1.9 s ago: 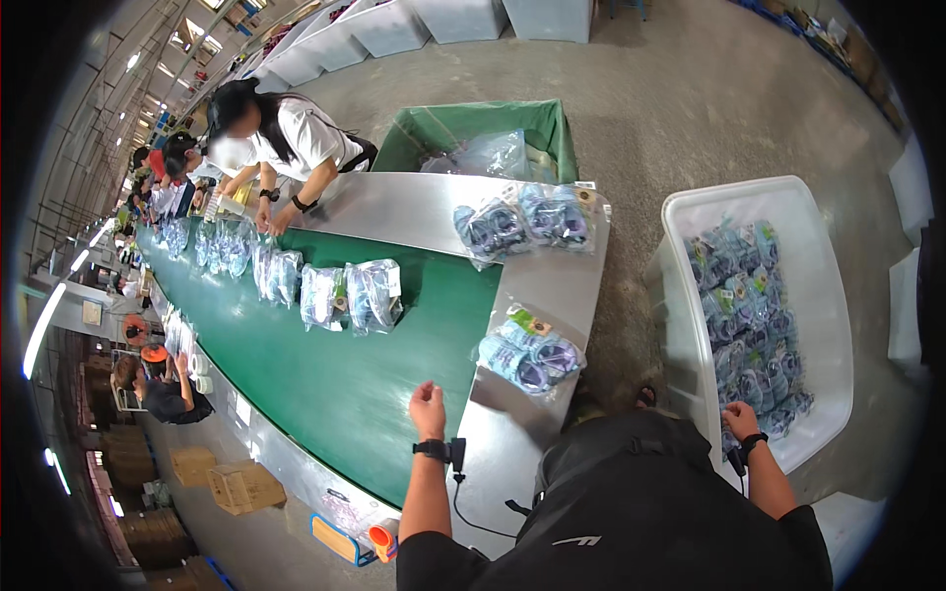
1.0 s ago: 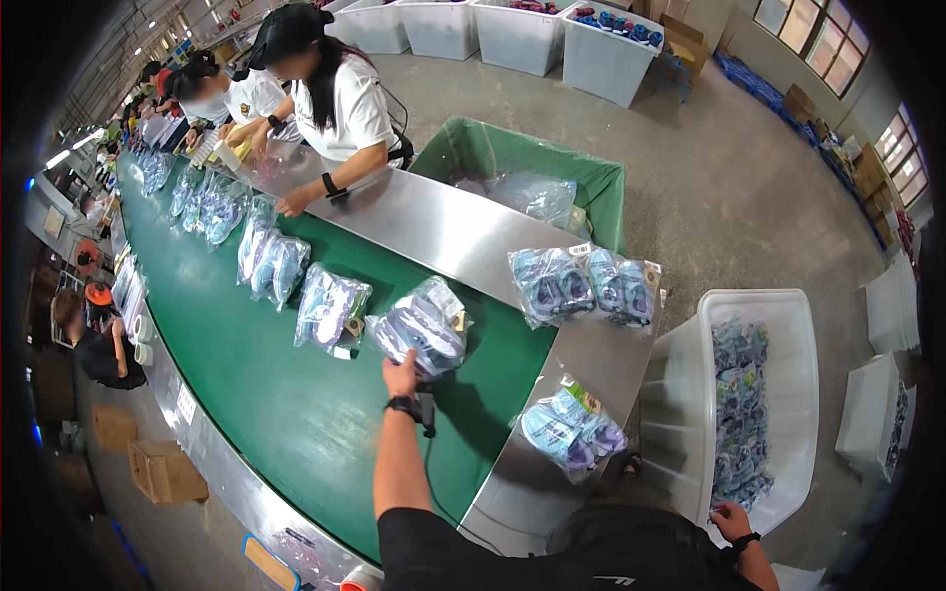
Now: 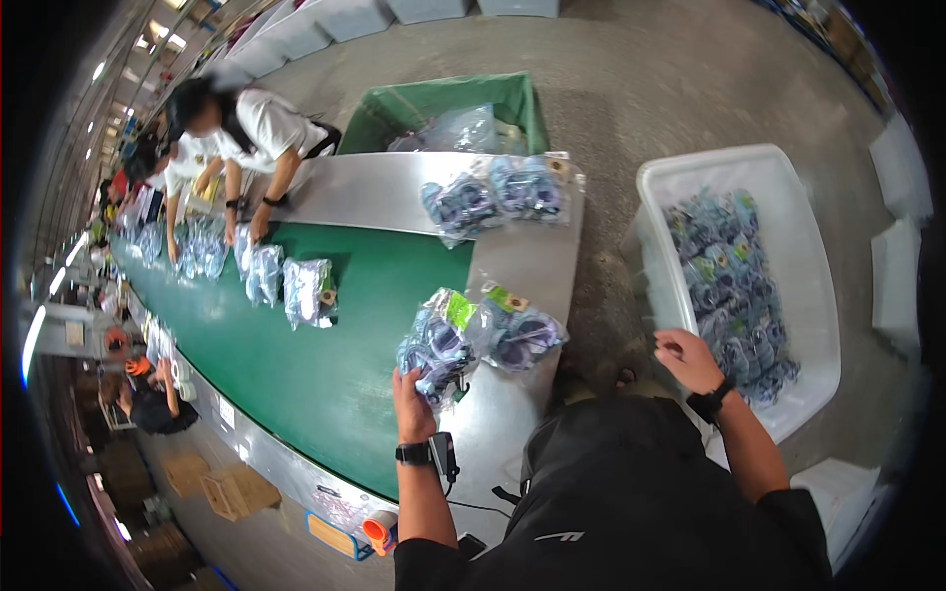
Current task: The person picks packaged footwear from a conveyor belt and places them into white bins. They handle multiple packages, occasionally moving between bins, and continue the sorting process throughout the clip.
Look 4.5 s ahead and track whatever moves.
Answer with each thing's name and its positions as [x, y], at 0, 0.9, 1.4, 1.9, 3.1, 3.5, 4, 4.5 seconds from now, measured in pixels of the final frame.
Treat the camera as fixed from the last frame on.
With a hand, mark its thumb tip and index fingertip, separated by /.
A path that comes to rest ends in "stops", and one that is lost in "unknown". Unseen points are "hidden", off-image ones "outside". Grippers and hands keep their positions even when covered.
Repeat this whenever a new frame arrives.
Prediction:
bagged pair of blue shoes: [439, 347] [760, 385] [726, 357] stops
bagged pair of blue shoes: [517, 331] [517, 331] [517, 331] [511, 333] [493, 191] stops
bagged pair of blue shoes: [309, 291] [309, 291] [309, 291] [309, 291] [309, 291] [309, 291] [350, 295] [410, 341]
left hand: [418, 370]/[414, 356] [662, 397]/[653, 374] [575, 416]/[561, 399] [502, 358]/[465, 357] [473, 211]/[452, 199] [398, 273]/[378, 267] [374, 310]/[351, 305] [416, 366]/[397, 361]
right hand: [661, 356]/[660, 338] [757, 399]/[765, 373] [755, 390]/[764, 370] [729, 413]/[734, 402] [704, 448]/[708, 443] [721, 432]/[724, 425] [716, 393]/[718, 383] [697, 408]/[700, 399]

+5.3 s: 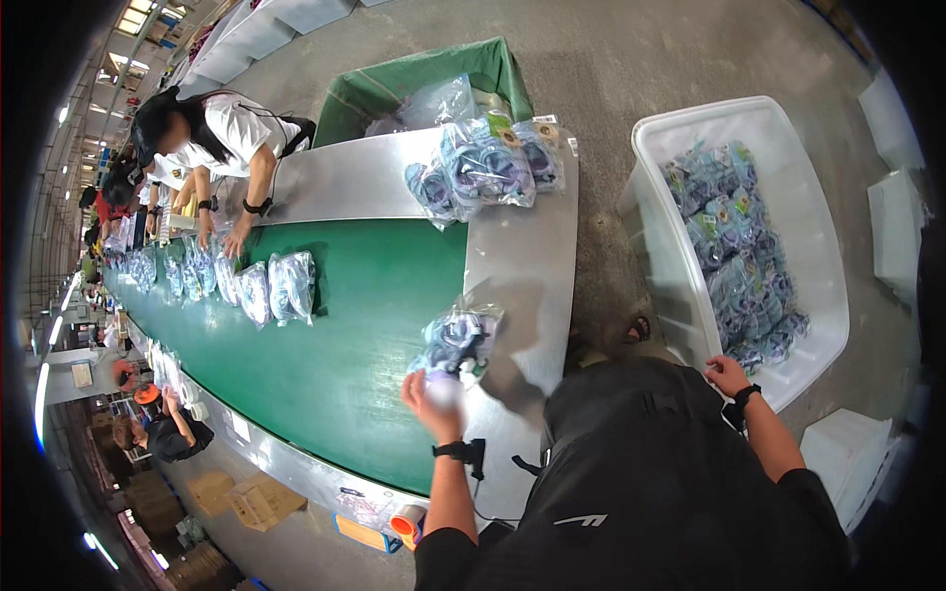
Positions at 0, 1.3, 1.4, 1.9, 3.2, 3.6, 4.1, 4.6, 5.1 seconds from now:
bagged pair of blue shoes: [458, 343] [774, 318] [783, 315] [805, 268] hidden hidden hidden hidden hidden
bagged pair of blue shoes: [293, 287] [293, 287] [293, 287] [293, 287] [293, 287] [328, 283] [360, 271] [419, 269] [402, 257]
left hand: [446, 386]/[425, 374] [674, 316]/[670, 312] [658, 322]/[650, 314] [591, 364]/[577, 354] [409, 328]/[397, 328] [345, 299]/[336, 303] [393, 279]/[375, 279] [443, 276]/[435, 281] [412, 263]/[389, 268]
right hand: [707, 373]/[709, 365] [744, 348]/[757, 318] [757, 346]/[770, 321] [801, 306]/[809, 287] [730, 347]/[733, 339] [736, 352]/[737, 346] [735, 346]/[738, 338] [716, 340]/[718, 326] [718, 346]/[721, 334]

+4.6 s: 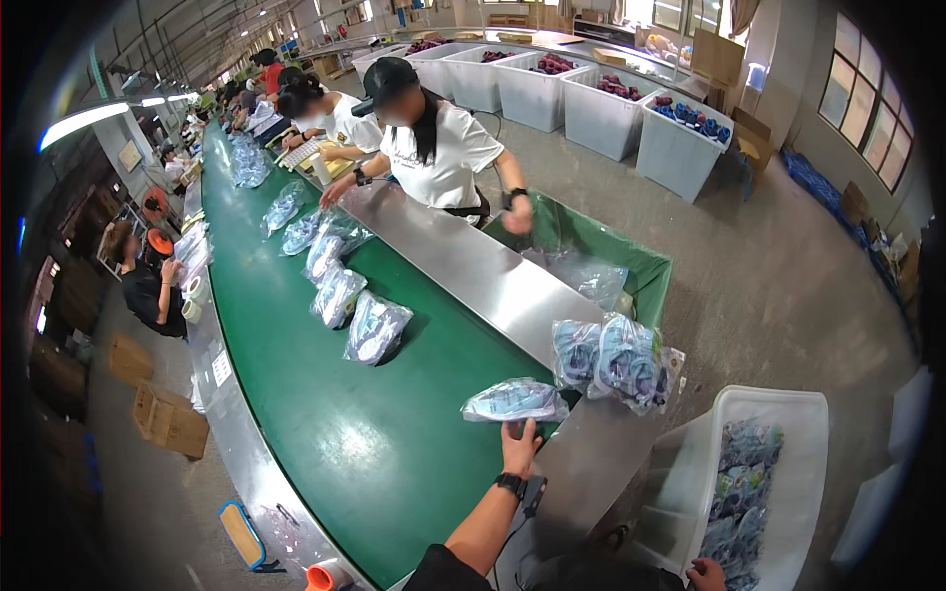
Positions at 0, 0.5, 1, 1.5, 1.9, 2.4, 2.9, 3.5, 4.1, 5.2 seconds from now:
bagged pair of blue shoes: [514, 402] [506, 383] [513, 384] [520, 432] [485, 470] [512, 467] [665, 494] [770, 493] [752, 486] [752, 486]
bagged pair of blue shoes: [375, 327] [375, 327] [375, 327] [375, 327] [375, 327] [375, 327] [375, 327] [375, 327] [375, 327] [407, 368]
left hand: [530, 420]/[511, 417] [511, 394]/[488, 383] [513, 397]/[502, 356] [503, 452]/[490, 431] [462, 491]/[449, 479] [511, 483]/[507, 473] [683, 495]/[679, 493] [703, 504]/[693, 492] [623, 508]/[615, 499] [439, 397]/[423, 384]
right hand: [689, 571]/[695, 561] [688, 576]/[694, 568] outside outside/[683, 586] [682, 577]/[686, 571] [685, 551]/[689, 538] [698, 546]/[724, 515] [792, 515]/[806, 496] [720, 570]/[726, 564] [690, 588]/[694, 583]

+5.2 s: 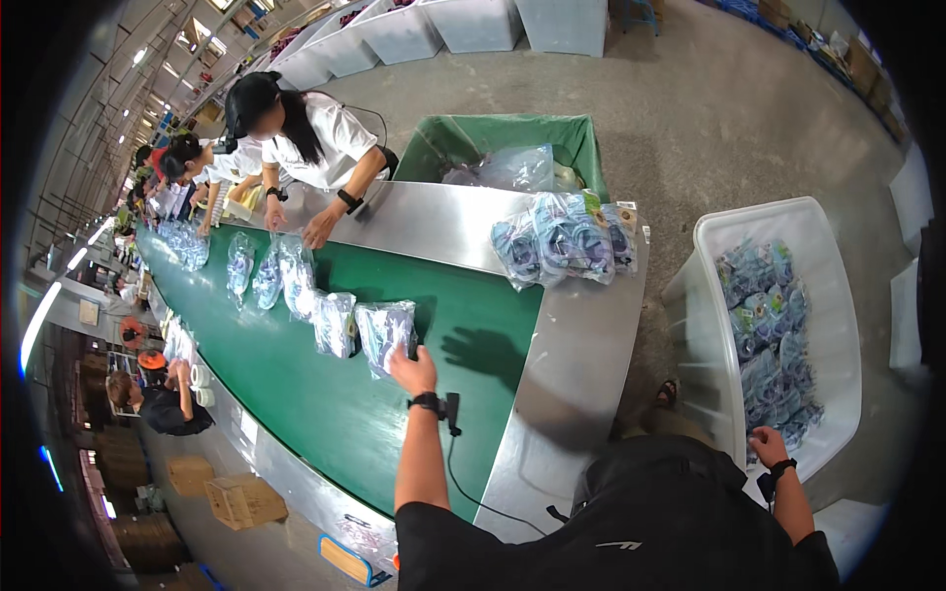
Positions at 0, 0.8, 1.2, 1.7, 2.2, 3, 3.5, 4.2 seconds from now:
bagged pair of blue shoes: [387, 337] [469, 369] [446, 356] [537, 363] [710, 358] [812, 345] stops
left hand: [421, 350]/[400, 345] [463, 384]/[475, 374] [437, 364]/[452, 361] [524, 370]/[543, 362] [732, 370]/[728, 372] [728, 373]/[721, 372] [669, 417]/[658, 410] [617, 433]/[604, 429]
right hand: [751, 442]/[754, 434] [746, 442]/[750, 431] [736, 442]/[740, 432] [714, 426]/[718, 408] [735, 422]/[761, 372] [832, 370]/[843, 347] [803, 400]/[809, 393] [760, 423]/[758, 421]

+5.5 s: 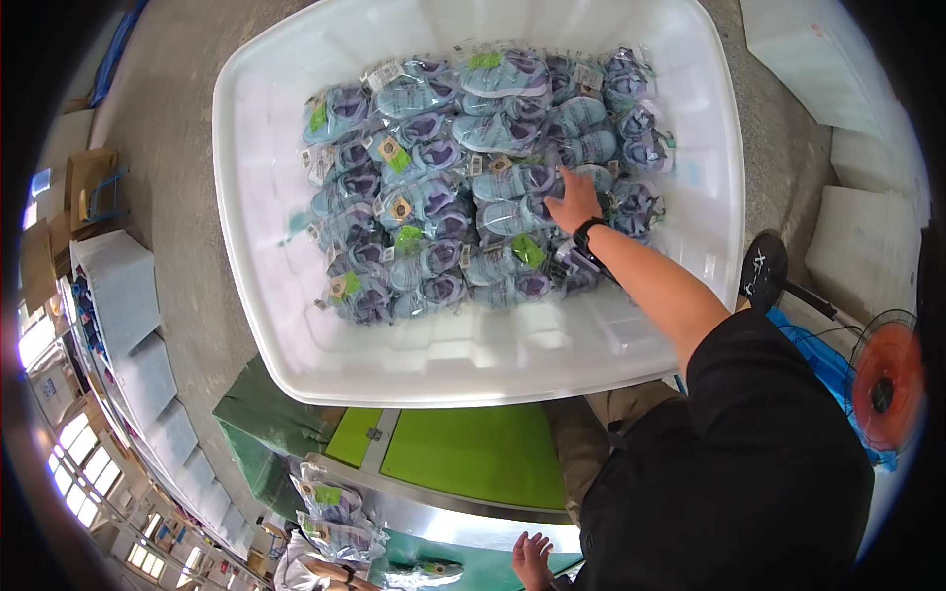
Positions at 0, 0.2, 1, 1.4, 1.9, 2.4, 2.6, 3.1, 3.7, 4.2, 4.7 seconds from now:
bagged pair of blue shoes: [504, 75] [504, 75] [481, 74] stops
bagged pair of blue shoes: [436, 572] [436, 572] [436, 572] [436, 572] [436, 572] [436, 572] [436, 572] [440, 562] [438, 549] [469, 549] [460, 550]
left hand: [527, 544]/[523, 533] [526, 544]/[523, 534] [530, 543]/[527, 535] [524, 543]/[521, 533] [530, 541]/[526, 530] [515, 521]/[515, 513] [503, 518]/[502, 512] [452, 552]/[452, 556] [459, 533]/[458, 540] [484, 537]/[481, 536] [471, 537]/[468, 529]
right hand: [543, 203]/[556, 170] [517, 215]/[538, 181] [485, 114]/[478, 82] [509, 178]/[490, 148] [495, 243]/[486, 215] [634, 288]/[636, 282] [636, 290]/[635, 287] [613, 360]/[603, 337] [652, 384]/[648, 359] [598, 412]/[589, 389] [510, 560]/[483, 552]

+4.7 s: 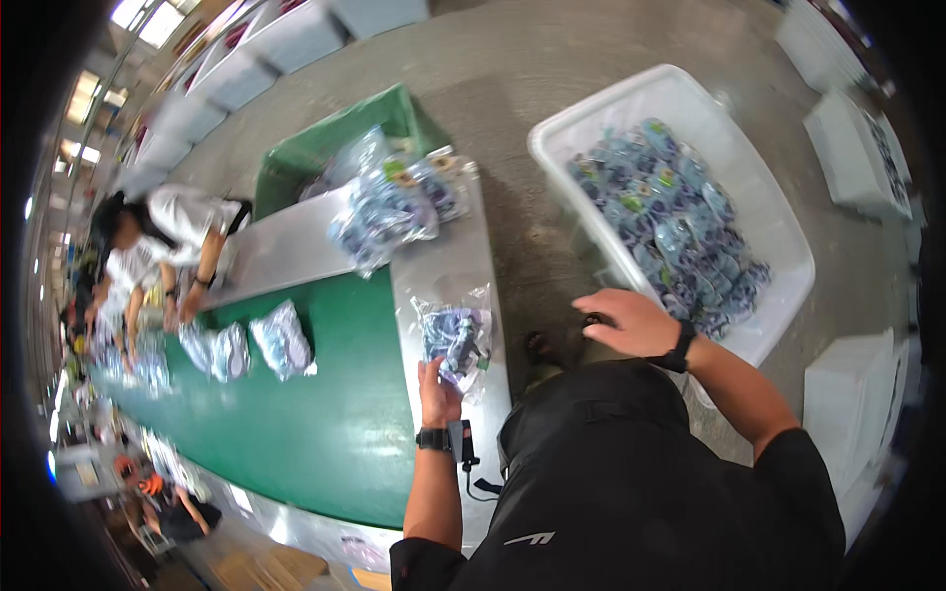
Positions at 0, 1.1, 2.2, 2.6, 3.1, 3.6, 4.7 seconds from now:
bagged pair of blue shoes: [454, 340] [774, 231] hidden hidden hidden hidden hidden
bagged pair of blue shoes: [282, 340] [282, 340] [282, 340] [282, 340] [302, 333] [331, 333] [371, 342]
left hand: [440, 360]/[437, 356] [513, 334]/[510, 334] [453, 379]/[451, 378] [369, 371]/[365, 371] [347, 333]/[321, 333] [409, 328]/[390, 330] [351, 385]/[361, 373]
right hand: [593, 334]/[582, 307] [769, 263]/[773, 241] [696, 343]/[698, 338] [670, 337]/[670, 328] [688, 353]/[690, 344] [676, 349]/[677, 339] [680, 354]/[682, 348]

